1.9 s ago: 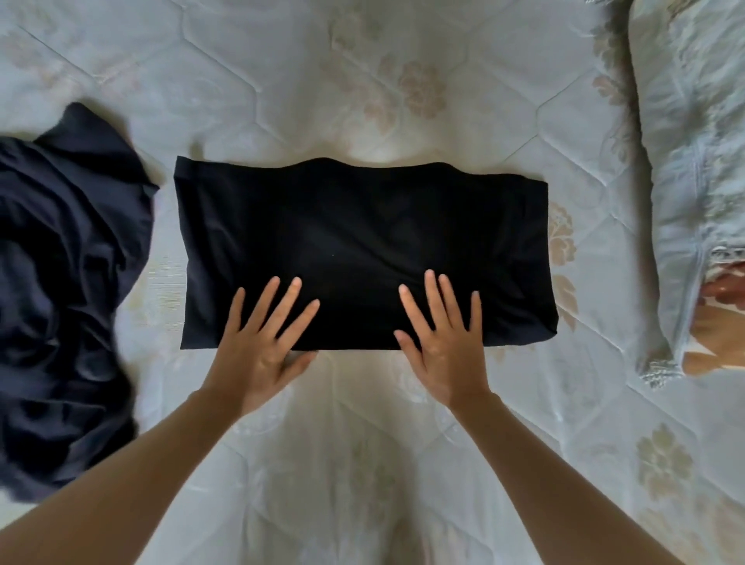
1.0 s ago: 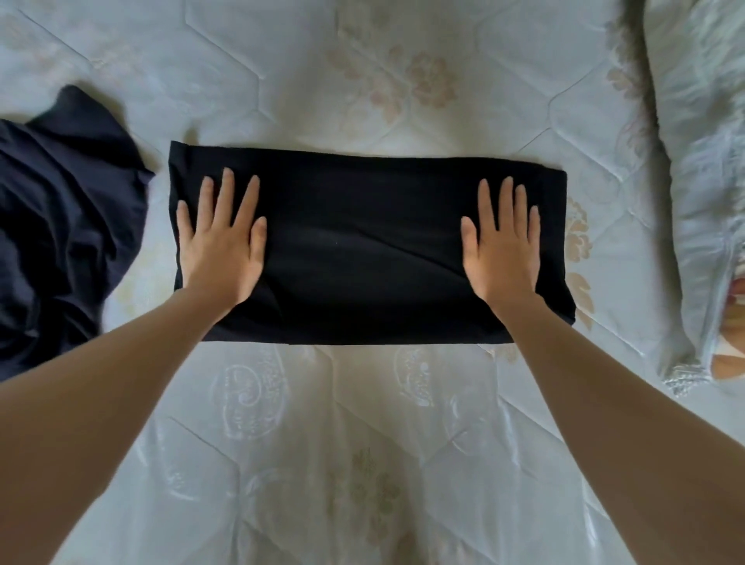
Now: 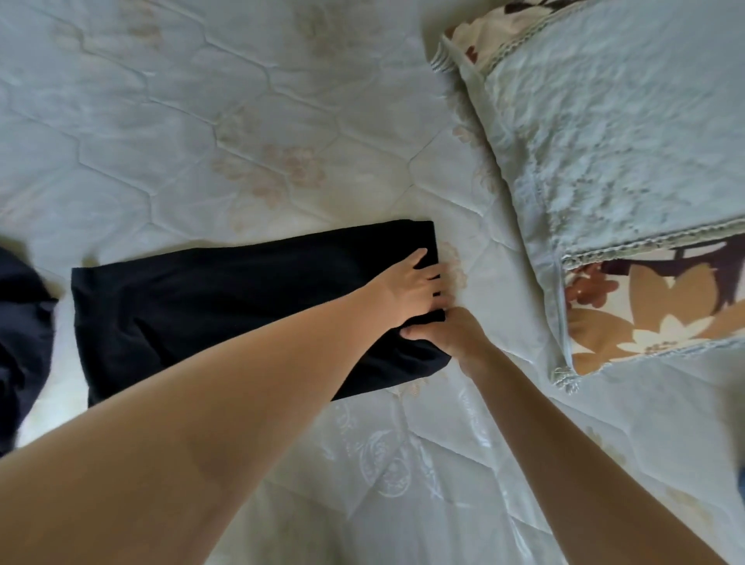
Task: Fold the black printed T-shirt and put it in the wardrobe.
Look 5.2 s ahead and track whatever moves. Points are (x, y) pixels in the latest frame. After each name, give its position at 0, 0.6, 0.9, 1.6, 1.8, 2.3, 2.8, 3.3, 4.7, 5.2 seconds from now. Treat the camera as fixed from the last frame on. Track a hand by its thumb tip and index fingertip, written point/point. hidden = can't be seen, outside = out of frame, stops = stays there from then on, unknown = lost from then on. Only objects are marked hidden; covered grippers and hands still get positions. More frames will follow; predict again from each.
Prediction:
black folded T-shirt: (274, 317) (281, 328) (275, 328) (145, 186) outside (252, 215) (265, 366) (261, 420) (265, 375) (265, 375)
left hand: (408, 316)/(446, 292) (372, 274)/(385, 266) (359, 248)/(363, 265) outside outside (146, 171)/(194, 187) (229, 474)/(262, 440) (195, 529)/(224, 496) (241, 348)/(251, 315) (209, 316)/(195, 284)
right hand: (401, 333)/(419, 315) (404, 341)/(415, 328) (403, 336)/(405, 324) (296, 24)/(286, 11) outside (352, 211)/(331, 204) (376, 503)/(337, 488) (361, 504)/(331, 489) (270, 329)/(272, 302) (297, 305)/(309, 277)

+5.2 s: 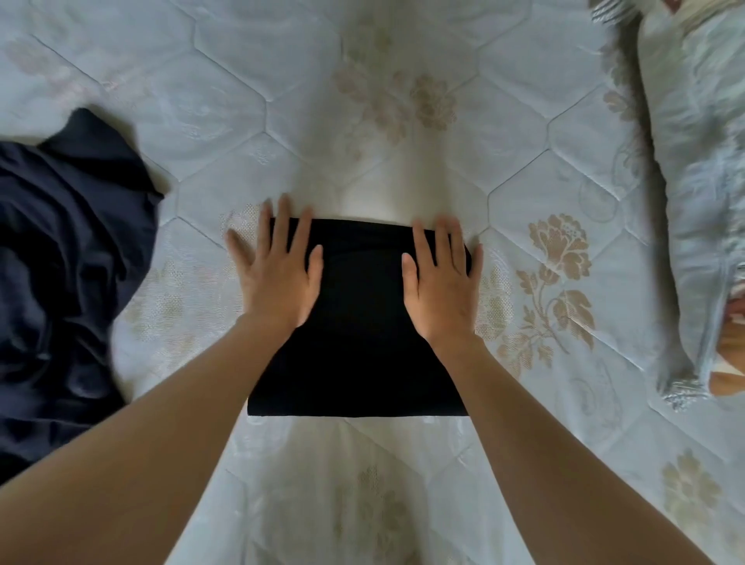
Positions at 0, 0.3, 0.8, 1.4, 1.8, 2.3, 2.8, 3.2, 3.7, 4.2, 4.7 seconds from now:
left hand: (317, 247)/(303, 210) (335, 258)/(327, 218) (323, 329)/(320, 288) (339, 374)/(347, 335) (380, 290)/(385, 252) (326, 250)/(312, 213) (273, 361)/(261, 324) (292, 306)/(285, 315) (278, 272)/(286, 268) unknown
right hand: (410, 255)/(420, 228) (398, 267)/(409, 231) (425, 329)/(436, 290) (397, 369)/(412, 328) (396, 282)/(403, 249) (410, 264)/(441, 223) (450, 366)/(480, 333) (439, 316)/(444, 328) (443, 279)/(448, 276) unknown

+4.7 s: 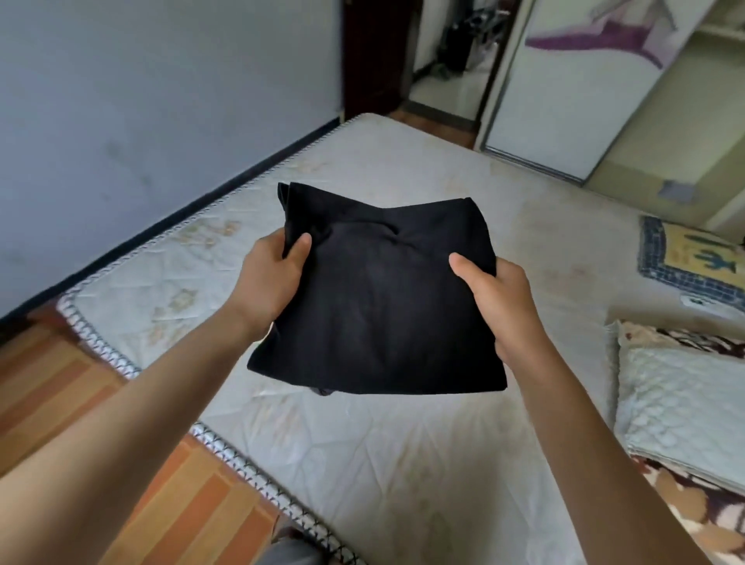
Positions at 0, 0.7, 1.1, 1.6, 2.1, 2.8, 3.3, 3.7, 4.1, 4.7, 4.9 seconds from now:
black folded T-shirt: (382, 297) outside outside outside outside outside outside outside outside outside outside
left hand: (306, 231)/(321, 240) outside outside outside outside outside outside outside outside outside outside
right hand: (451, 256)/(446, 264) outside outside outside outside outside outside outside outside outside outside

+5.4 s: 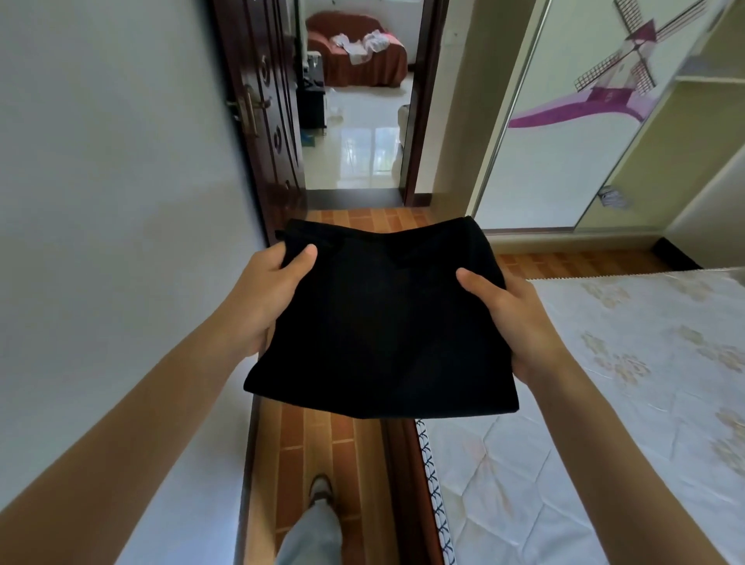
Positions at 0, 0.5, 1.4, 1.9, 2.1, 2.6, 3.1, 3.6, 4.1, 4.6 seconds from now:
black folded T-shirt: (382, 320) (366, 193) (416, 92) (445, 86) (458, 89) (511, 96) (586, 91) (651, 80) (685, 87) outside
left hand: (315, 240)/(330, 242) (325, 138)/(333, 140) (396, 53)/(401, 56) (442, 52)/(446, 58) (458, 59)/(462, 65) (517, 69)/(520, 74) (592, 62)/(596, 66) (658, 55)/(661, 57) (693, 64)/(695, 65) outside
right hand: (459, 266)/(458, 263) (416, 160)/(416, 168) (451, 70)/(452, 80) (477, 74)/(477, 82) (487, 82)/(485, 87) (542, 91)/(538, 97) (623, 82)/(620, 94) (688, 72)/(683, 79) (724, 82)/(719, 88) outside

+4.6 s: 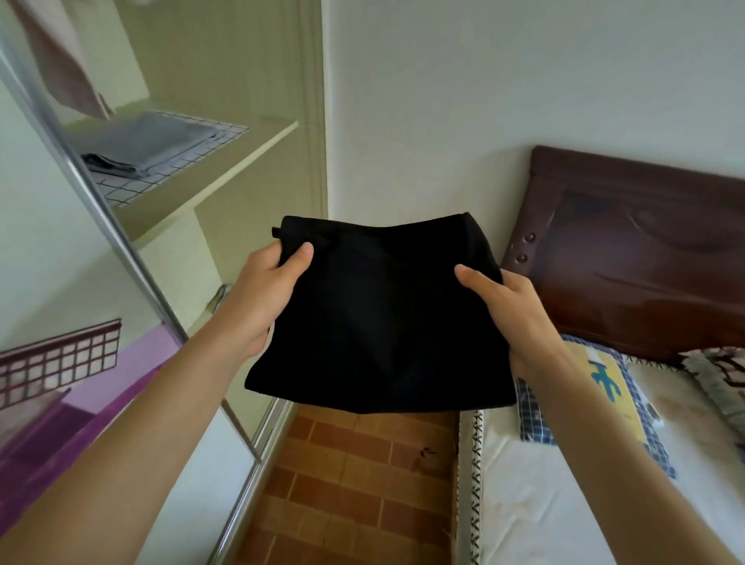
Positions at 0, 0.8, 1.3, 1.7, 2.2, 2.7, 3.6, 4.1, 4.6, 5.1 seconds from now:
black folded T-shirt: (382, 317) (305, 159) (235, 134) (195, 105) (154, 100) (151, 140) stops
left hand: (311, 238)/(325, 242) (249, 114)/(260, 114) (174, 108)/(179, 106) (127, 89)/(131, 88) (84, 81)/(88, 82) (97, 132)/(92, 140) (83, 139)/(44, 108) (114, 133)/(95, 134) (106, 111)/(84, 107) (99, 153)/(78, 155)
right hand: (457, 268)/(449, 277) (343, 118)/(340, 127) (257, 97)/(256, 104) (200, 73)/(196, 79) (156, 74)/(154, 77) (160, 112)/(160, 123) (152, 104)/(146, 105) (121, 128)/(114, 128) (136, 110)/(119, 94) (178, 129)/(168, 118)

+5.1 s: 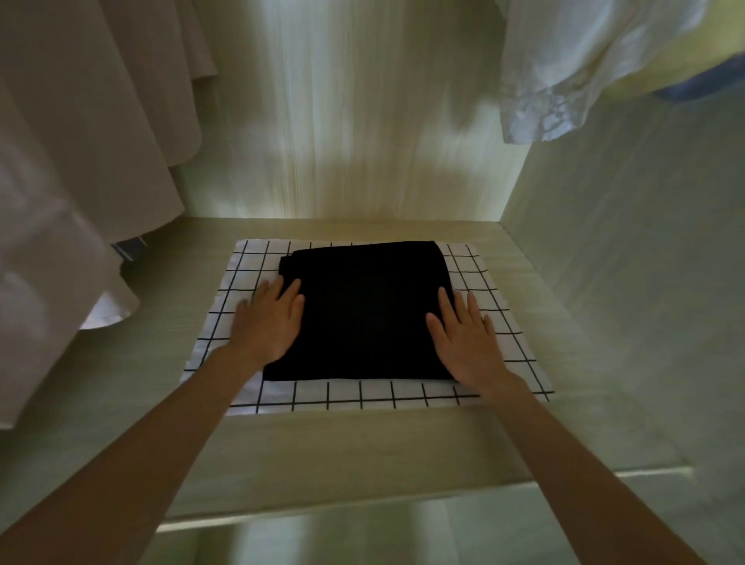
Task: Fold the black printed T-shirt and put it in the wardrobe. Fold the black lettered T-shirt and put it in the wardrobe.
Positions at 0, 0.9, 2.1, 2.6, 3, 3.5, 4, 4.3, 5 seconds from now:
left hand: (298, 296)/(295, 277) (336, 282)/(327, 260) unknown
right hand: (430, 316)/(444, 287) (399, 279)/(407, 258) unknown

